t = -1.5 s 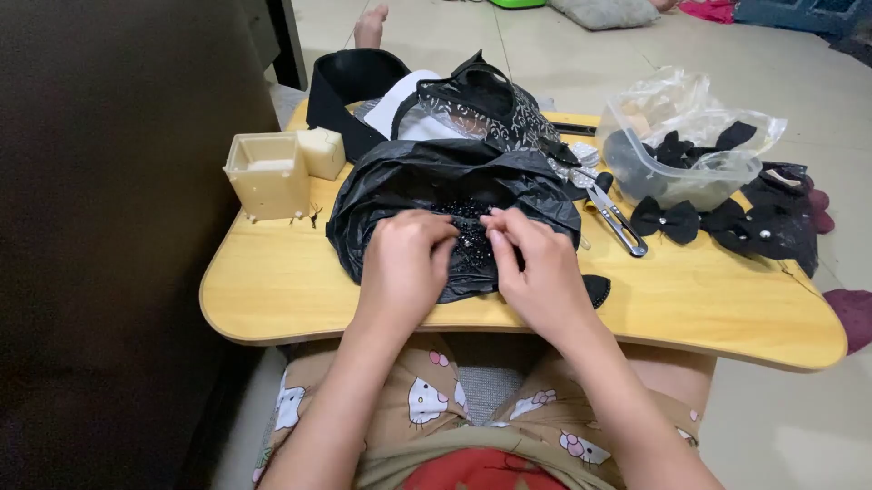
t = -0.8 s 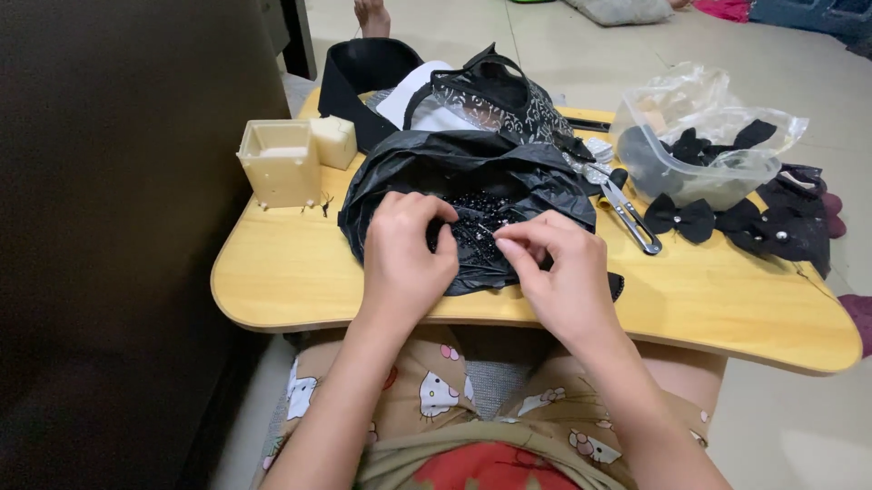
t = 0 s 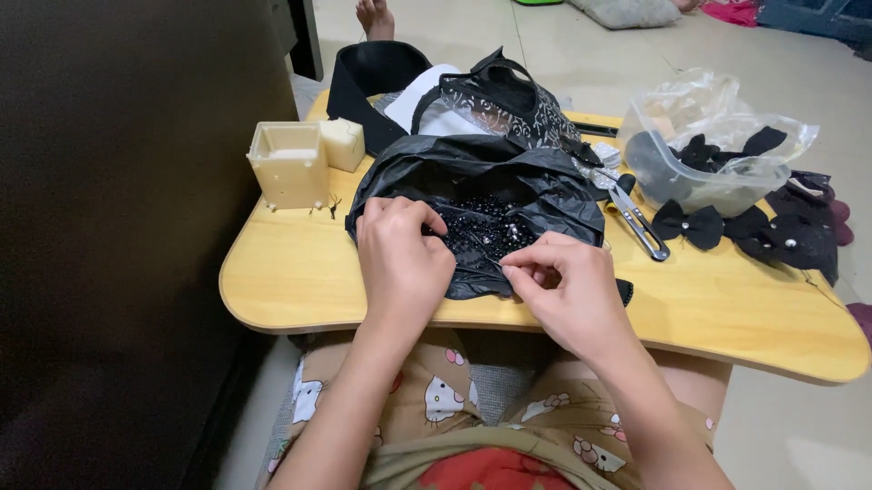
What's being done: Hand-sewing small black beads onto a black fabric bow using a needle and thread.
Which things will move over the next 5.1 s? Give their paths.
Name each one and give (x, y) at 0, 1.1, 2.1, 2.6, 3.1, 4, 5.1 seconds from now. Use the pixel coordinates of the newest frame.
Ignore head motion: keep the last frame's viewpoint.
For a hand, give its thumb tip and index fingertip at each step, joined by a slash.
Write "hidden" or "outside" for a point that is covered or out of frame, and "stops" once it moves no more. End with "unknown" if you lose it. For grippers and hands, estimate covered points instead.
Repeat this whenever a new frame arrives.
sewing needle with thread: (492, 260) (486, 259) (477, 254) (479, 256) (471, 259) (471, 248) (475, 253)
right hand: (514, 277)/(502, 266) (506, 274)/(495, 263) (497, 269)/(483, 261) (498, 269)/(485, 263) (491, 267)/(467, 253) (488, 262)/(475, 256) (496, 268)/(483, 264)

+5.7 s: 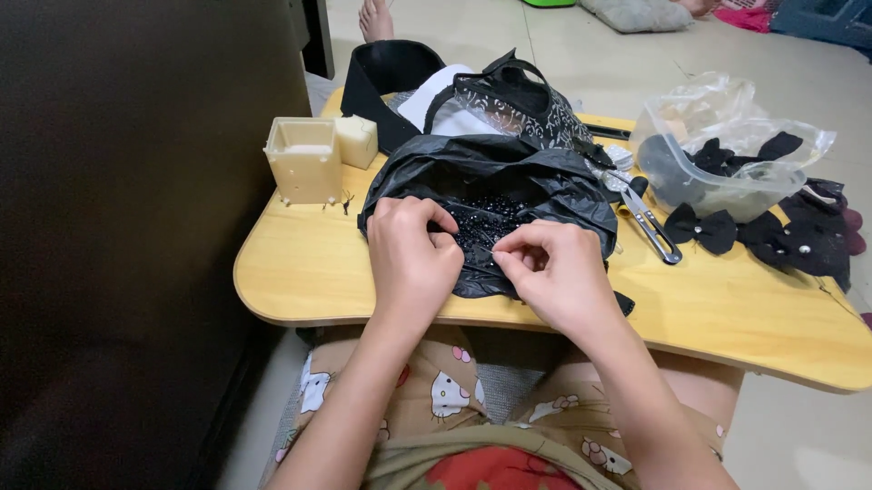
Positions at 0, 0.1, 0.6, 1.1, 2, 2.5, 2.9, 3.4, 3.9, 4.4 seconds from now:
sewing needle with thread: (488, 248) (492, 245) (496, 253) (497, 246) (515, 238) (526, 233) (552, 224) (552, 229) (549, 228) (520, 245)
left hand: (433, 241)/(453, 237) (434, 241)/(454, 238) (434, 240)/(454, 237) (434, 239)/(453, 237) (404, 228)/(427, 212) (446, 230)/(454, 225) (535, 261)/(532, 244) (527, 242)/(528, 240) (460, 213)/(462, 218) (496, 247)/(494, 242)
right hand: (509, 266)/(498, 259) (511, 261)/(499, 254) (518, 267)/(505, 261) (513, 259)/(503, 254) (481, 235)/(474, 234) (538, 240)/(538, 228) (566, 241)/(564, 234) (563, 244)/(560, 239) (559, 245)/(558, 240) (538, 259)/(531, 248)

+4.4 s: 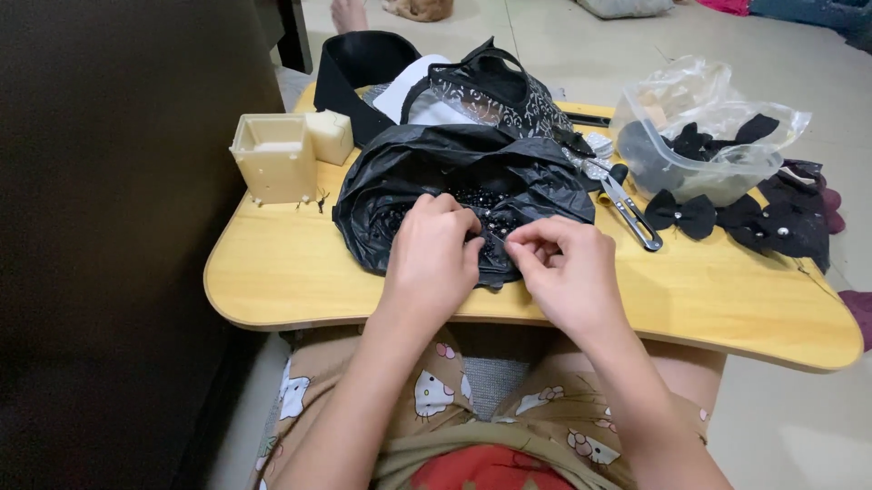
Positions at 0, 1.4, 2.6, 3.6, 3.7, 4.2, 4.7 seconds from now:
left hand: (476, 241)/(474, 237) (461, 245)/(480, 251) (461, 246)/(480, 252) (444, 235)/(458, 230) stops
right hand: (519, 252)/(511, 241) (522, 237)/(503, 215) (506, 254)/(495, 246) (528, 236)/(522, 231) (522, 243)/(514, 237) (517, 256)/(506, 251) (520, 257)/(510, 252)

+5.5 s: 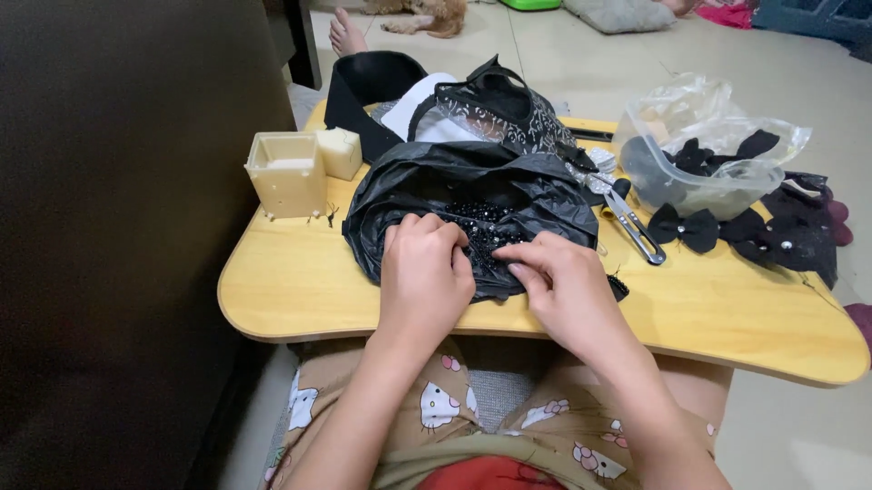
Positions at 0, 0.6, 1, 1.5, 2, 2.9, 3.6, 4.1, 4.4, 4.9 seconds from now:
black fabric bow with beaded edge: (617, 287) hidden hidden hidden hidden (581, 280) (547, 311) (560, 310) (620, 318) (623, 317)
sewing needle with thread: (504, 261) (554, 203) (546, 206) (530, 205) (537, 205) hidden hidden hidden (625, 255) (626, 256)
left hand: (454, 251)/(465, 250) (520, 205)/(508, 181) (540, 207)/(552, 195) (546, 212)/(564, 227) (538, 220)/(547, 260) (573, 243)/(577, 279) (574, 262)/(566, 291) (575, 275)/(570, 268) (598, 299)/(587, 275) (623, 339)/(610, 291)
right hand: (518, 269)/(499, 258) (559, 203)/(552, 189) (551, 212)/(544, 202) (548, 220)/(556, 223) (540, 220)/(530, 215) (660, 207)/(649, 202) (572, 277)/(568, 271) (607, 250)/(599, 265) (630, 243)/(624, 257) (631, 248)/(625, 258)

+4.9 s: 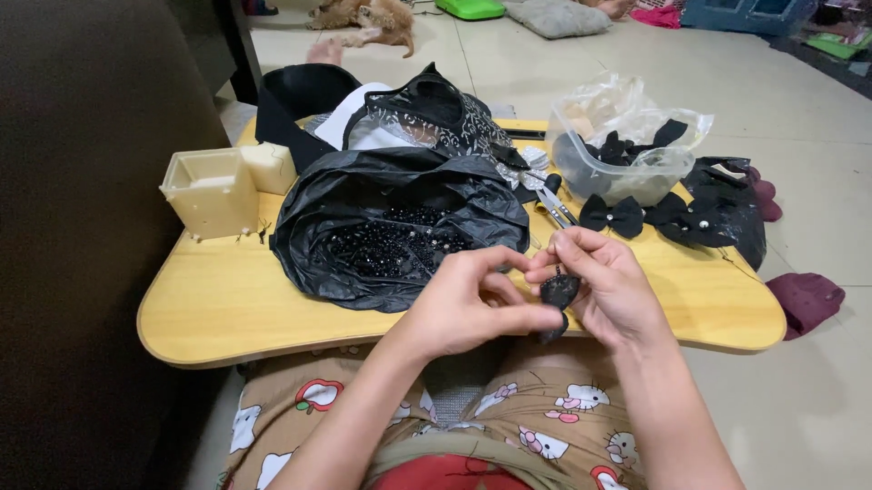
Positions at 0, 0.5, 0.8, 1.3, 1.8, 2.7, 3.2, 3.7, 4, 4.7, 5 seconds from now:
black fabric bow with beaded edge: (556, 304) (508, 245) (506, 245) (525, 291) (524, 292) (503, 262) (506, 261) (481, 255) (477, 249) (469, 227) (478, 228)
sewing needle with thread: (555, 245) (558, 229) (557, 228) (551, 245) (549, 246) (531, 244) (532, 245) (528, 247) (529, 247) (519, 251) (518, 252)
left hand: (548, 324)/(539, 279) (487, 248)/(497, 220) (482, 242)/(500, 221) (518, 283)/(508, 246) (519, 286)/(515, 261) (501, 245)/(519, 236) (508, 257)/(517, 254) (484, 237)/(495, 246) (515, 274)/(490, 231) (477, 237)/(477, 226) (483, 246)/(472, 231)
right hand: (558, 236)/(554, 247) (559, 228)/(548, 237) (564, 228)/(555, 237) (560, 237)/(554, 250) (556, 241)/(549, 255) (538, 252)/(529, 251) (538, 250)/(527, 248) (537, 248)/(529, 250) (537, 249)/(531, 252) (526, 259)/(521, 263) (528, 258)/(523, 261)

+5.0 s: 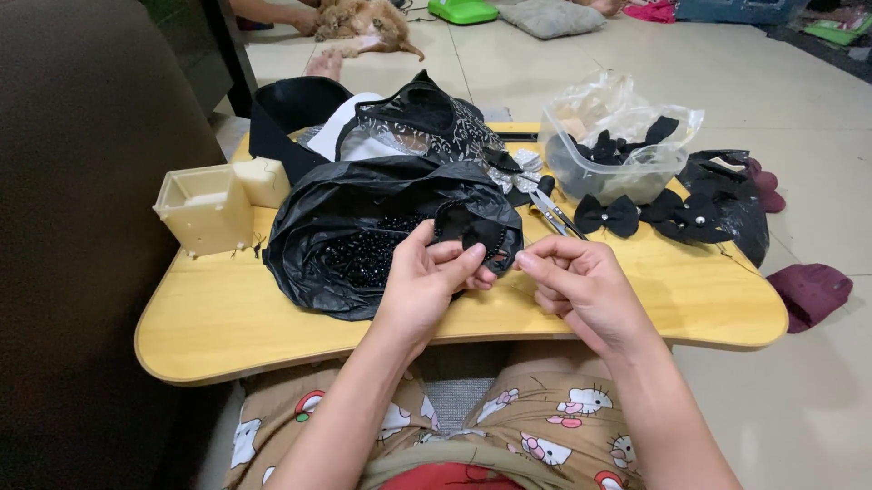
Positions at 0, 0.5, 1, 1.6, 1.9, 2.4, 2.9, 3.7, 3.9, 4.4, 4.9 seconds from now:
black fabric bow with beaded edge: (470, 234) (479, 234) (482, 232) (486, 235) (490, 237) (490, 237) (491, 237) (488, 237) (489, 239) (483, 244) (483, 249)
sewing needle with thread: (510, 256) (508, 257) (508, 257) (515, 249) (516, 245) (523, 238) (512, 248) (510, 242) (507, 245) (502, 253) (511, 252)
left hand: (475, 252)/(464, 236) (475, 248)/(475, 239) (476, 248)/(481, 239) (480, 252)/(488, 245) (484, 256)/(489, 247) (482, 257)/(489, 248) (483, 256)/(489, 249) (484, 253)/(496, 260) (499, 260)/(501, 272) (508, 271)/(504, 282) (500, 278)/(498, 282)
right hand: (520, 262)/(516, 265) (519, 260)/(515, 265) (519, 261)/(515, 265) (527, 255)/(527, 251) (530, 250)/(529, 244) (533, 240)/(528, 236) (526, 256)/(524, 240) (521, 248)/(514, 247) (518, 248)/(512, 248) (511, 257)/(505, 254) (524, 249)/(519, 251)

